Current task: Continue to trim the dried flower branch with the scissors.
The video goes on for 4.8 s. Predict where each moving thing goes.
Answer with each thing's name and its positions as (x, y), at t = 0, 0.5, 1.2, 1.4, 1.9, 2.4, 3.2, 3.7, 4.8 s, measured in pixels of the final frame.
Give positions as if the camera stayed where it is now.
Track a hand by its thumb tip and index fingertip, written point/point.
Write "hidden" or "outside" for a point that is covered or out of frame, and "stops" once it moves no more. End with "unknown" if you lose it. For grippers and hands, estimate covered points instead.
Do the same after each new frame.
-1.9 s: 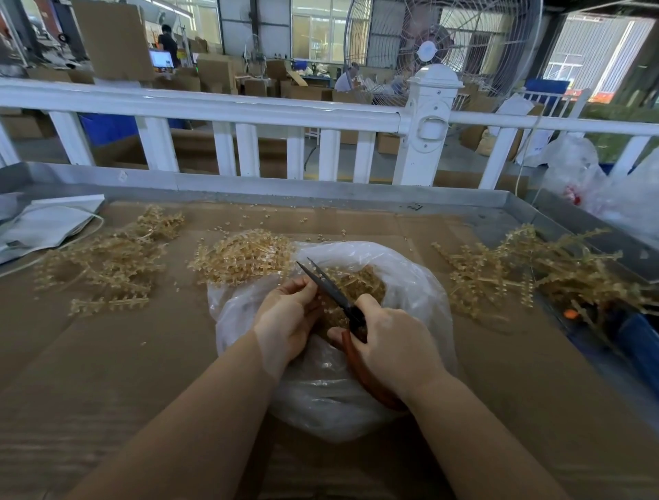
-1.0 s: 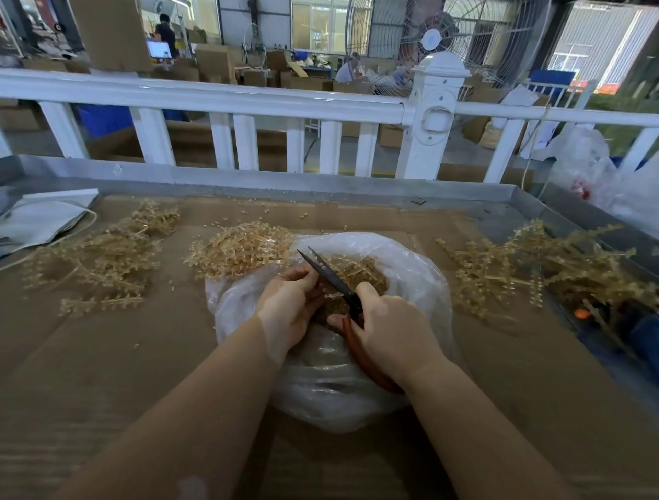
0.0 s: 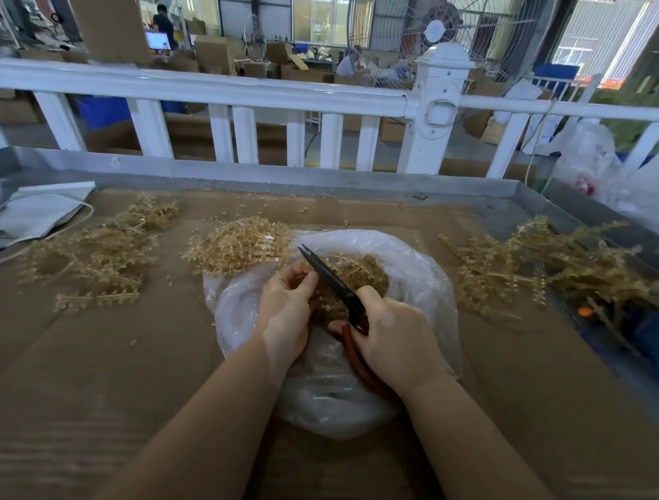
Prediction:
red-handled scissors: (354, 307) (354, 308) (356, 304) (358, 304) (363, 256) (385, 233) (387, 253) (382, 272) (375, 301)
small dried flower branch: (321, 274) (320, 275) (326, 277) (327, 276) (338, 256) (361, 237) (346, 258) (328, 252) (305, 255)
left hand: (317, 273)/(318, 274) (316, 275)/(317, 275) (321, 280)/(327, 281) (323, 278)/(325, 279) (331, 259)/(331, 256) (337, 257)/(330, 236) (367, 269)/(371, 265) (338, 264)/(320, 260) (326, 270)/(308, 259)
right hand: (326, 317)/(352, 300) (325, 316)/(348, 299) (325, 309)/(352, 299) (326, 309)/(352, 298) (332, 271)/(346, 248) (360, 253)/(367, 227) (360, 261)/(364, 247) (349, 269)/(365, 277) (341, 307)/(368, 308)

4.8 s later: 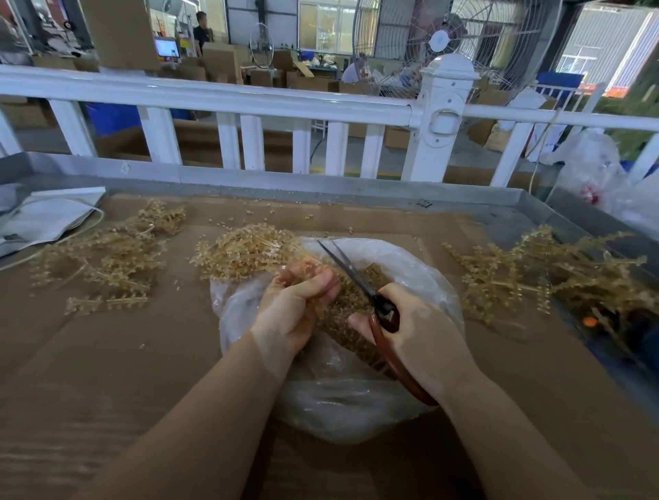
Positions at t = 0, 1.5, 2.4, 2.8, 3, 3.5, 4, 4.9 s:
small dried flower branch: (312, 262) (297, 261) (307, 262) (309, 262) (306, 262) (307, 265) (311, 269) (316, 280)
left hand: (333, 277)/(316, 265) (318, 274)/(309, 271) (331, 279)/(323, 276) (330, 276)/(322, 274) (332, 280)/(323, 275) (334, 286)/(327, 280) (335, 287)/(331, 281) (335, 283)/(325, 278)
right hand: (348, 314)/(374, 315) (346, 329)/(368, 312) (348, 325)/(374, 317) (356, 322)/(379, 317) (351, 326)/(374, 318) (346, 321)/(375, 318) stops

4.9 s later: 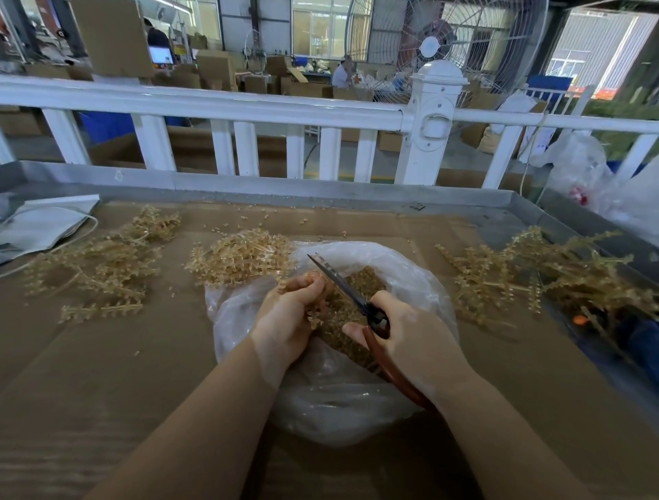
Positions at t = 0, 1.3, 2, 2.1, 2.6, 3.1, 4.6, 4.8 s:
red-handled scissors: (374, 315) (372, 309) (374, 312) (375, 312) (368, 307) (371, 298) (376, 319) (374, 320)
small dried flower branch: (311, 283) (316, 286) (318, 286) (318, 286) (322, 289) (331, 275) (305, 257) (301, 260)
left hand: (329, 286)/(319, 282) (339, 299)/(338, 292) (342, 299)/(337, 293) (342, 299)/(337, 293) (343, 299)/(344, 298) (335, 277)/(337, 282) (319, 286)/(312, 275) (314, 282)/(305, 273)
right hand: (340, 322)/(365, 317) (339, 314)/(366, 313) (342, 313)/(363, 317) (342, 313)/(364, 318) (335, 308)/(362, 311) (347, 305)/(355, 293) (346, 322)/(364, 320) (343, 323)/(359, 321)

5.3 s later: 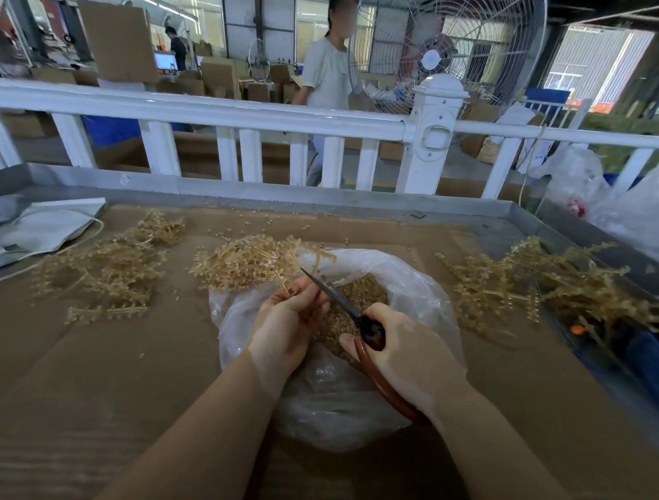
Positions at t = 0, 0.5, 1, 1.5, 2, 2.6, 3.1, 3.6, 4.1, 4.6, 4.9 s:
red-handled scissors: (368, 328) (367, 328) (370, 330) (370, 327) (368, 327) (380, 323) (376, 327) (383, 329) (364, 293) (370, 285) (372, 282)
small dried flower branch: (309, 268) (313, 268) (315, 268) (320, 270) (317, 269) (316, 268) (315, 274) (313, 272) (330, 284) (336, 282) (337, 281)
left hand: (320, 289)/(314, 287) (327, 298)/(325, 285) (328, 300)/(322, 285) (331, 306)/(330, 291) (326, 305)/(326, 289) (318, 294)/(319, 282) (325, 287)/(322, 285) (320, 288)/(313, 288) (338, 300)/(336, 294) stops
right hand: (338, 333)/(356, 327) (338, 329)/(360, 331) (338, 332)/(367, 336) (337, 326)/(365, 332) (334, 330)/(361, 333) (365, 323)/(370, 318) (359, 333)/(366, 316) (372, 330)/(374, 323) (345, 296)/(348, 285) (357, 291)/(357, 275) (361, 285)/(359, 270)

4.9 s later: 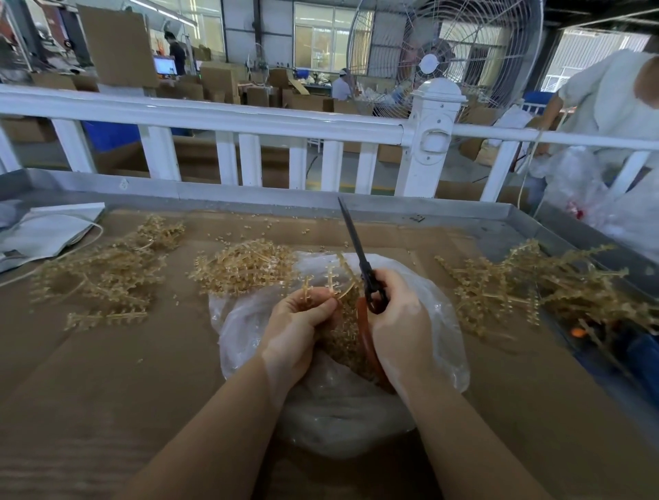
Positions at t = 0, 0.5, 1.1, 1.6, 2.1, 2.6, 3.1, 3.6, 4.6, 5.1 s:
red-handled scissors: (372, 287) (367, 278) (366, 297) (353, 317) (355, 323) (364, 324) (358, 325) (361, 321) (362, 325) (357, 321)
small dried flower branch: (337, 286) (338, 291) (324, 285) (312, 291) (310, 284) (325, 287) stops
left hand: (338, 306)/(337, 298) (344, 309)/(346, 304) (327, 294)/(332, 294) (312, 294)/(322, 285) (310, 287)/(319, 275) (334, 302)/(337, 294) (318, 296)/(321, 288) (326, 298)/(336, 290) (316, 294)/(318, 286) (319, 289)/(328, 282)
right hand: (361, 290)/(358, 275) (354, 284)/(350, 265) (342, 301)/(350, 291) (331, 324)/(345, 309) (329, 328)/(347, 318) (341, 329)/(357, 323) (333, 333)/(356, 327) (333, 327)/(358, 324) (336, 333)/(360, 328) (329, 323)/(350, 318)

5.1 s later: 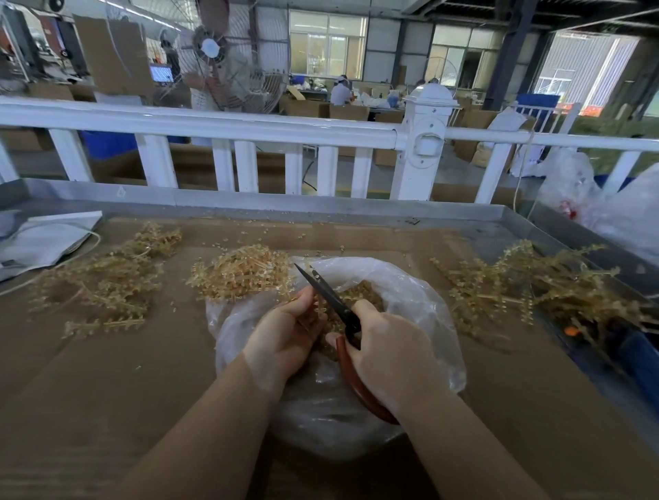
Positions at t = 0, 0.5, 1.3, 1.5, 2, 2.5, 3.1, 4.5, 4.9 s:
left hand: (315, 293)/(323, 286) (320, 295)/(329, 289) (322, 301)/(331, 294) (323, 298)/(329, 293) (324, 301)/(331, 295) (325, 298)/(334, 296) (323, 311)/(330, 292) (312, 311)/(326, 299) (311, 311)/(327, 298)
right hand: (325, 326)/(346, 321) (324, 324)/(347, 328) (322, 325)/(346, 328) (319, 325)/(345, 327) (331, 322)/(339, 321) (344, 313)/(351, 310) (342, 327)/(352, 318) stops

